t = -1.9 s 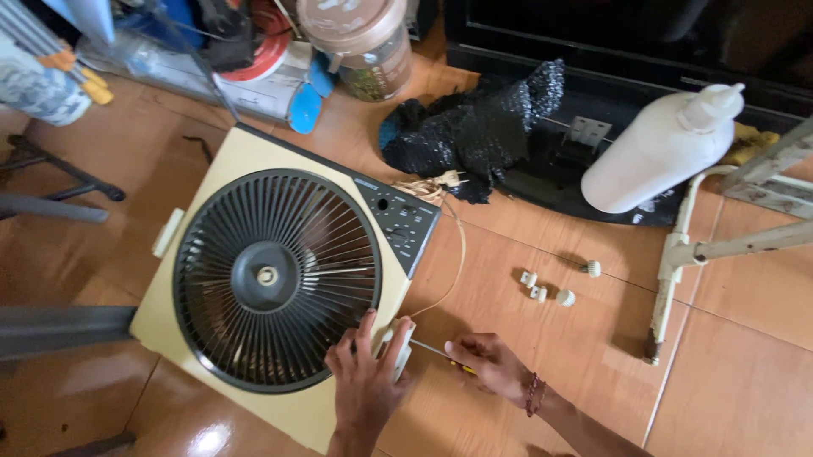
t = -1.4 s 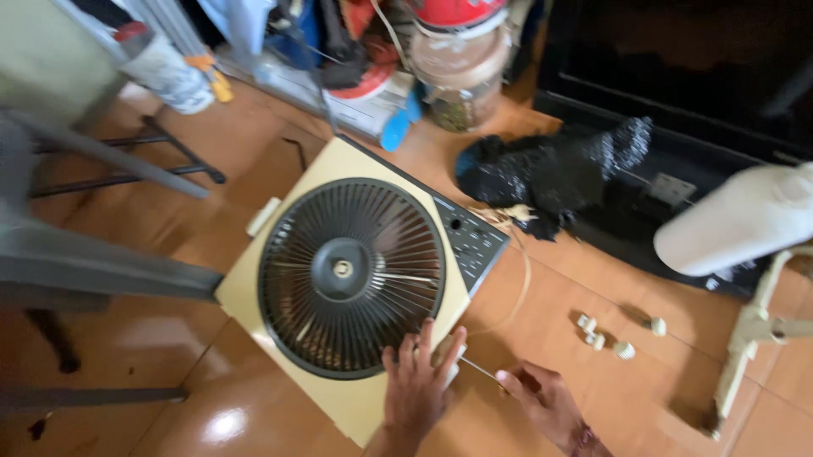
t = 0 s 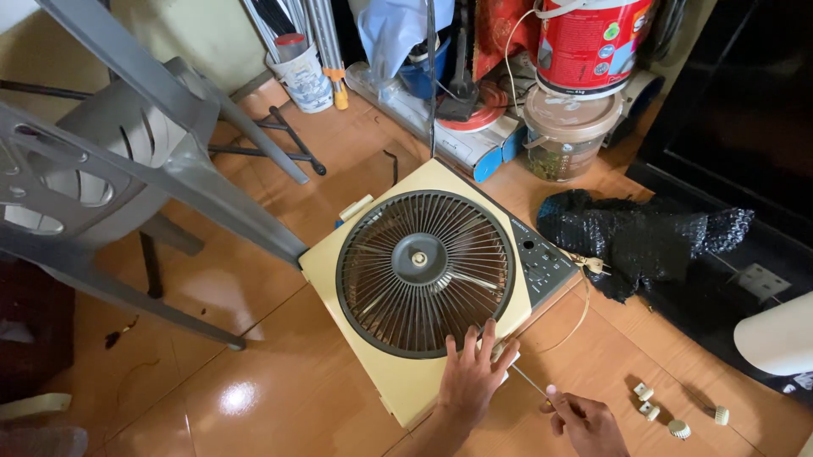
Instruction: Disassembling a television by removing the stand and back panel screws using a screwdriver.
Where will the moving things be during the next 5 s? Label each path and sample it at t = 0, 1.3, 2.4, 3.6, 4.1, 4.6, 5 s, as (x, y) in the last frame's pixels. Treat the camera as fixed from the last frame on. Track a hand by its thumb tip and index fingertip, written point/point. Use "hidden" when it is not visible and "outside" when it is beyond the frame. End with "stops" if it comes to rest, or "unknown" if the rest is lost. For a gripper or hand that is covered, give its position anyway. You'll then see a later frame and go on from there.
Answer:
yellow-handled screwdriver: (544, 395) (545, 389) (591, 389) stops
white plastic bracket: (507, 357) (498, 368) (497, 373) (640, 365) (655, 373) stops
left hand: (512, 348)/(511, 345) (488, 358)/(510, 335) (481, 389)/(498, 331) (476, 380)/(497, 335) (475, 378)/(497, 334) (464, 375)/(487, 335) (467, 360)/(491, 331)
right hand: (552, 389)/(541, 414) (539, 397)/(541, 423) (506, 385)/(501, 370) (648, 384)/(644, 383) (634, 385)/(659, 365) (548, 368)/(558, 340) (497, 361)/(498, 306)

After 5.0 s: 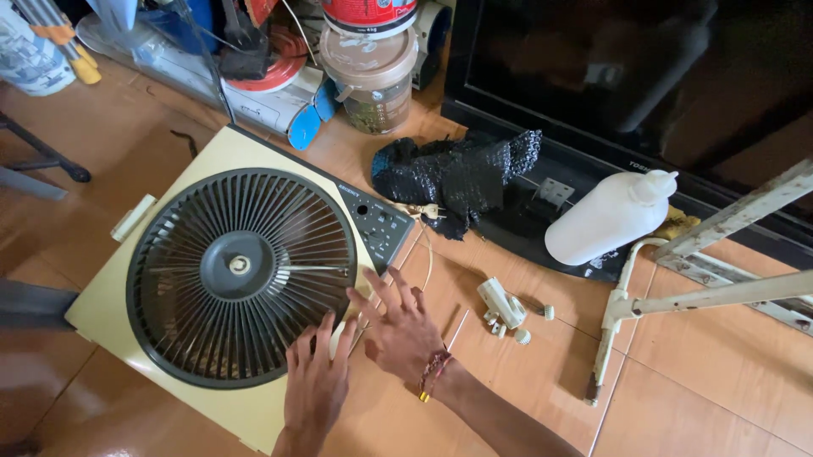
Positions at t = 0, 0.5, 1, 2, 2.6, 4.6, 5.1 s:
cream box fan: (241, 270) (243, 243) (245, 232) (319, 209) stops
rusty white metal rack: (718, 294) (718, 294) (718, 294) outside outside outside outside
left hand: (336, 356)/(352, 318) (354, 311)/(354, 279) (362, 298)/(356, 251) (714, 330)/(747, 302) (735, 326)/(793, 269) unknown
right hand: (367, 344)/(352, 290) (362, 292)/(352, 252) (411, 313)/(389, 265) (677, 322)/(696, 300) outside outside outside

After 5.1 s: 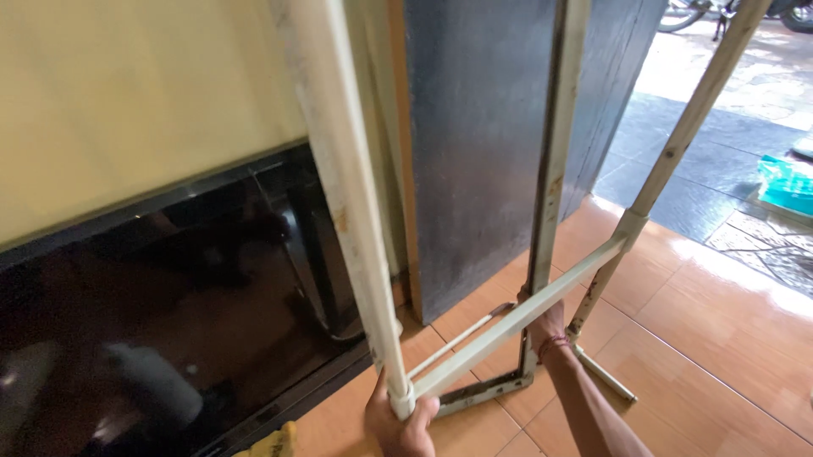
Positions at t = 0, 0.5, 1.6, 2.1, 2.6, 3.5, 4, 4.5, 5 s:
rusty white metal rack: (514, 320) (536, 274) (385, 379) stops
white plastic bottle: outside outside outside outside (462, 438) (491, 410) stops
left hand: (434, 411)/(410, 362) (451, 334)/(439, 335) outside outside outside/(442, 406) outside outside outside unknown
right hand: (518, 292)/(523, 291) (546, 286)/(548, 292) outside outside outside/(468, 389) outside outside outside outside

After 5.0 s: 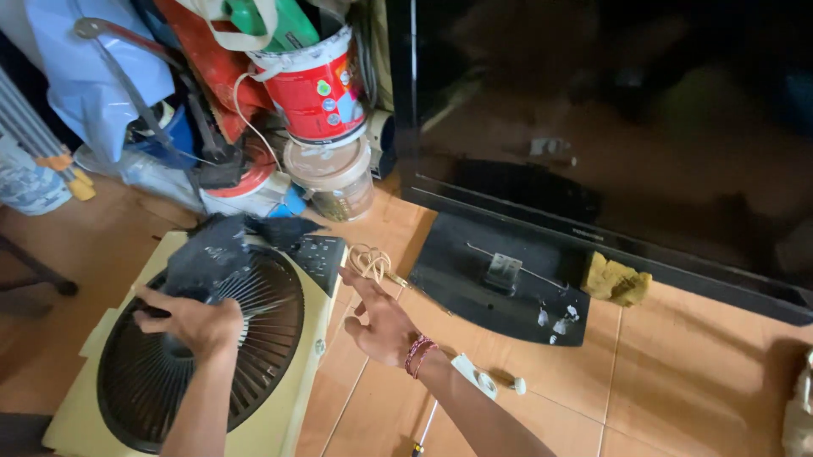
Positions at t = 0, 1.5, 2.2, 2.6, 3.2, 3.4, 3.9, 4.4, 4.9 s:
black bubble wrap: (226, 254) (236, 233) stops
worn yellow sponge: (616, 281) (616, 281) (626, 307) (668, 306) outside outside outside outside hidden
thin metal wire: (521, 268) (498, 269) (555, 274) (569, 295) (692, 424) outside hidden hidden hidden
left hand: (228, 304)/(137, 283) (549, 298)/(548, 300) (580, 326)/(598, 320) (586, 354)/(613, 350) outside outside outside outside/(729, 452) (473, 436)/(480, 376)
right hand: (354, 316)/(341, 270) (598, 337)/(588, 297) (601, 346)/(599, 312) (647, 357)/(657, 315) outside outside outside outside (494, 444)/(497, 377)

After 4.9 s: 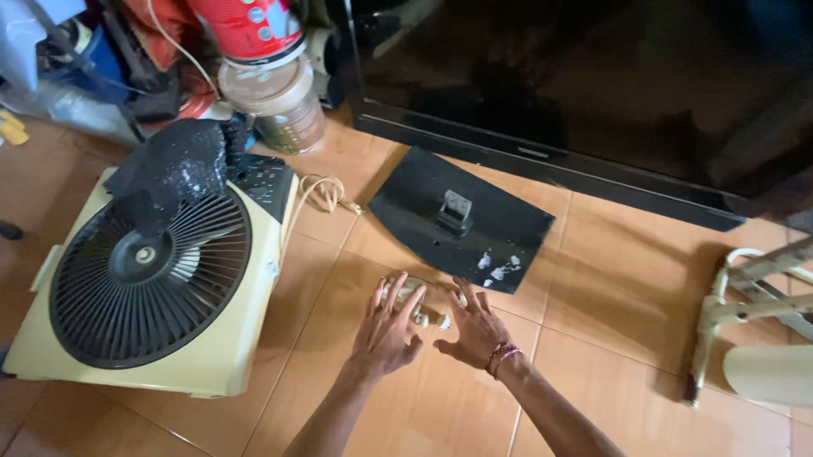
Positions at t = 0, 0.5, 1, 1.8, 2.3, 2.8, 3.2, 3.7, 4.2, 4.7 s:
yellow-handled screwdriver: (361, 334) (361, 334) (312, 327) (298, 239) stops
white plastic bracket: (406, 293) (395, 288) (350, 234) (318, 188) stops
small cream knob: (443, 322) (442, 323) (381, 260) (334, 197) stops
black TV stand base: (457, 218) (457, 218) (457, 218) (456, 217) (456, 230) (425, 312) (400, 319) (421, 304) (423, 315) (424, 273)
left hand: (418, 338)/(424, 286) (424, 344)/(422, 305) (357, 275)/(343, 241) (365, 253)/(358, 227) (424, 276)/(410, 243) (432, 319)/(412, 291) (404, 324)/(392, 291) (427, 314)/(430, 277) (424, 304)/(426, 274) (420, 310)/(402, 254)
right hand: (439, 344)/(443, 288) (433, 329)/(432, 302) (372, 271)/(370, 235) (423, 224)/(419, 208) (471, 232)/(470, 223) (463, 303)/(445, 301) (455, 317)/(439, 291) (468, 304)/(471, 259) (477, 355)/(464, 319) (475, 295)/(468, 278)

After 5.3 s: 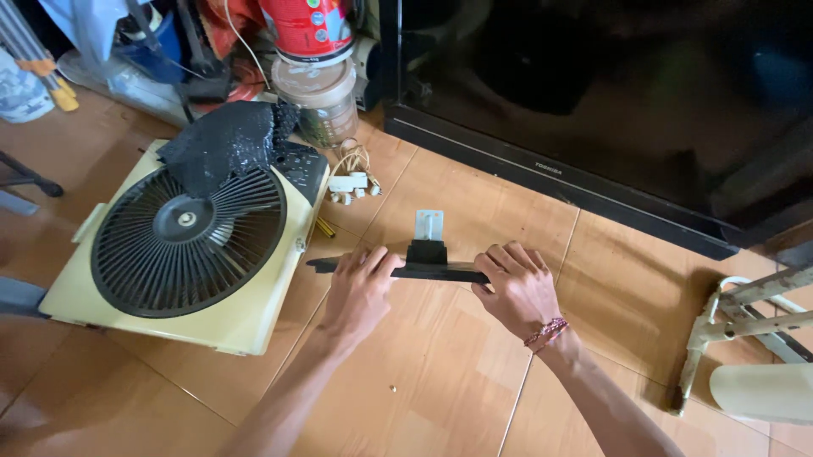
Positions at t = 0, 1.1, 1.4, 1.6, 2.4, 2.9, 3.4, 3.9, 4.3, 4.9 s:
black TV stand base: (426, 267) (197, 451) outside outside outside hidden hidden hidden hidden hidden
left hand: (388, 276)/(395, 269) outside outside outside outside (430, 223)/(434, 216) (504, 161)/(509, 158) (610, 65)/(656, 1) outside outside
right hand: (477, 277)/(481, 272) (263, 413)/(261, 403) (203, 437)/(195, 431) (210, 423)/(175, 430) (308, 360)/(297, 360) (631, 127)/(650, 66) outside outside (785, 1)/outside outside

